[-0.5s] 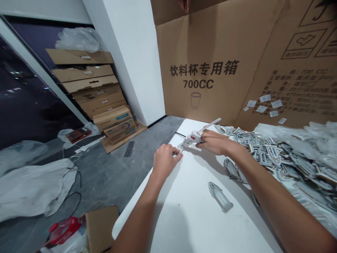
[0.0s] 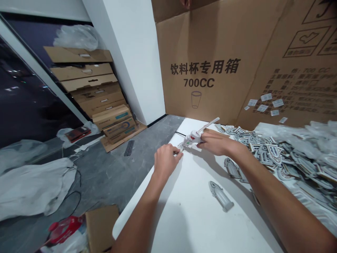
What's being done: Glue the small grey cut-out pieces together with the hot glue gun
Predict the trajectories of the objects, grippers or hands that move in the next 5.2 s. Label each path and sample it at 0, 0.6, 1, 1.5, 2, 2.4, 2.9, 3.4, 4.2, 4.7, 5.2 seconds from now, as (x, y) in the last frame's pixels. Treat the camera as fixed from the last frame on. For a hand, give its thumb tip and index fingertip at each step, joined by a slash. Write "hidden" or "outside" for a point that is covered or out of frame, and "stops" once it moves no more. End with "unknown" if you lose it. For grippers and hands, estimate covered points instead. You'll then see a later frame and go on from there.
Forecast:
white hot glue gun: (193, 137) (218, 101) (208, 112) (201, 125) (193, 137) (192, 137) (192, 138) (193, 138) (191, 136) (193, 133) (208, 122)
left hand: (181, 154)/(180, 153) (181, 155)/(182, 155) (184, 156)/(184, 158) (176, 153)/(175, 147) (179, 152)/(179, 151) (180, 153)/(179, 151) (179, 153)/(180, 151) (179, 152)/(180, 151) (180, 153)/(180, 152) (179, 152)/(182, 151) (179, 151)/(182, 149)
right hand: (199, 144)/(205, 149) (213, 110)/(213, 116) (206, 120)/(208, 126) (200, 131)/(203, 135) (196, 144)/(199, 147) (196, 145)/(200, 148) (196, 146)/(202, 149) (196, 144)/(202, 148) (196, 144)/(197, 146) (196, 141)/(198, 145) unknown

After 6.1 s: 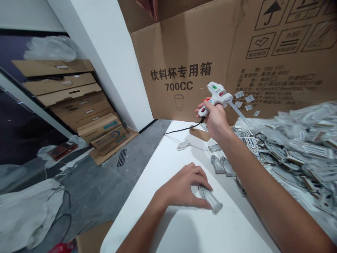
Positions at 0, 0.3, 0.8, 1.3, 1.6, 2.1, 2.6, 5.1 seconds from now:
white hot glue gun: (217, 96) (203, 96) (181, 129) (175, 139) (175, 140) (175, 140) (174, 139) (189, 113)
grey arch-shaped cut-out piece: (210, 199) (183, 168) (165, 155) (165, 155) (164, 155) (164, 155) (164, 155) (167, 153)
left hand: (212, 210)/(211, 190) (182, 173)/(185, 166) (170, 160)/(170, 157) (169, 159)/(167, 158) (169, 159)/(167, 158) (169, 160)/(168, 158) (169, 159)/(167, 158) (164, 158)/(163, 150)
right hand: (202, 99)/(206, 101) (194, 102)/(197, 108) (180, 136)/(187, 138) (179, 145)/(186, 147) (179, 145)/(186, 148) (180, 145)/(187, 149) (179, 146)/(186, 149) (187, 120)/(187, 122)

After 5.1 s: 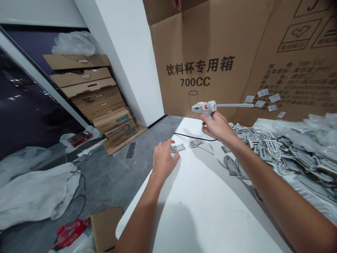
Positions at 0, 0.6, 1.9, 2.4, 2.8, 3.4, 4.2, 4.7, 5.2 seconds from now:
white hot glue gun: (205, 108) (185, 134) (184, 137) (184, 137) (184, 138) (184, 138) (184, 137) (185, 136) (186, 134)
right hand: (202, 116)/(201, 117) (185, 139)/(194, 144) (184, 141)/(188, 147) (186, 143)/(189, 148) (186, 145)/(190, 149) (187, 143)/(191, 148) (187, 143)/(193, 148) (188, 142)/(194, 147) (189, 140)/(194, 147)

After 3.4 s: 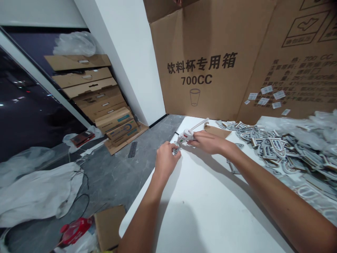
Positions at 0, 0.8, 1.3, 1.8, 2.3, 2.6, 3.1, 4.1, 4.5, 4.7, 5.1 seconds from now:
white hot glue gun: (186, 136) (186, 135) (188, 135) (189, 132) (206, 105) (251, 79) (268, 75) (261, 79) (263, 76) (278, 71) (273, 68)
grey arch-shaped cut-out piece: (176, 150) (176, 149) (176, 150) (176, 148) (176, 147) (182, 146) (187, 138) hidden hidden (189, 119) (189, 119)
grey arch-shaped cut-out piece: (233, 167) (233, 167) (233, 167) (233, 167) (233, 167) (233, 167) (233, 167) (233, 167) (233, 167) (233, 167) (224, 166)
left hand: (179, 152)/(179, 149) (179, 152)/(179, 150) (179, 152)/(179, 150) (177, 151)/(178, 147) (177, 151)/(177, 146) (188, 153)/(184, 141) (189, 144)/(189, 136) (195, 122)/(191, 113) unknown
right hand: (189, 142)/(194, 147) (189, 142)/(195, 147) (191, 141)/(196, 146) (191, 139)/(196, 145) (202, 111)/(202, 120) (241, 79)/(228, 87) (258, 74)/(250, 79) (251, 79)/(246, 82) (256, 75)/(248, 80) (266, 71)/(256, 77) (262, 68)/(252, 76)

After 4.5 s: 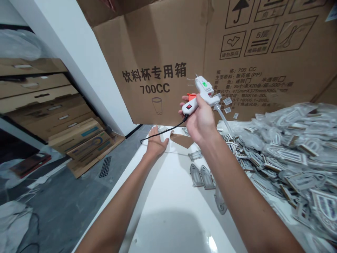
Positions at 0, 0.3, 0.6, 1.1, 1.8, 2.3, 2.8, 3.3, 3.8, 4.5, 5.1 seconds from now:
white hot glue gun: (204, 91) (214, 87) (208, 85) (158, 134) (148, 159) (148, 159) (148, 158) (149, 157) (149, 158) (156, 143) (167, 114)
grey arch-shaped cut-out piece: (196, 176) (196, 176) (189, 181) (142, 188) (142, 179) (143, 178) (142, 178) (142, 178) (143, 177) (141, 172) (141, 173)
right hand: (198, 90)/(193, 95) (204, 87)/(199, 92) (198, 85)/(194, 92) (156, 146)/(167, 147) (153, 167)/(160, 166) (155, 166)/(163, 167) (155, 164)/(164, 166) (157, 164)/(164, 167) (157, 165)/(164, 167) (158, 149)/(164, 153) (162, 123)/(164, 123)

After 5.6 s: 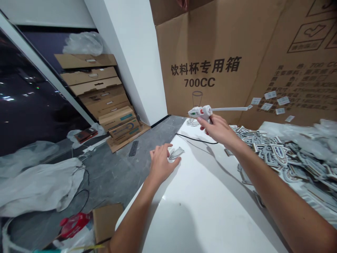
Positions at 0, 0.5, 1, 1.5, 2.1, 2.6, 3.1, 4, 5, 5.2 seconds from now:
white hot glue gun: (202, 112) (188, 139) (188, 140) (189, 139) (190, 139) (189, 139) (189, 138) (194, 134) (256, 94) (265, 91)
grey arch-shaped cut-out piece: (176, 153) (175, 154) (175, 155) (175, 155) (174, 155) (175, 155) (174, 155) (176, 152) (178, 155) (182, 150)
left hand: (177, 159)/(174, 148) (175, 159)/(175, 152) (176, 159)/(176, 154) (176, 159)/(177, 154) (176, 159)/(177, 155) (176, 159)/(176, 155) (176, 159)/(176, 155) (175, 159)/(178, 151) (179, 159)/(180, 153) (183, 154)/(183, 150)
right hand: (199, 119)/(200, 125) (192, 145)/(197, 148) (192, 146)/(199, 150) (192, 145)/(202, 150) (192, 145)/(200, 149) (192, 145)/(202, 149) (192, 145)/(201, 150) (194, 141)/(202, 148) (243, 93)/(238, 93) (249, 90)/(245, 90)

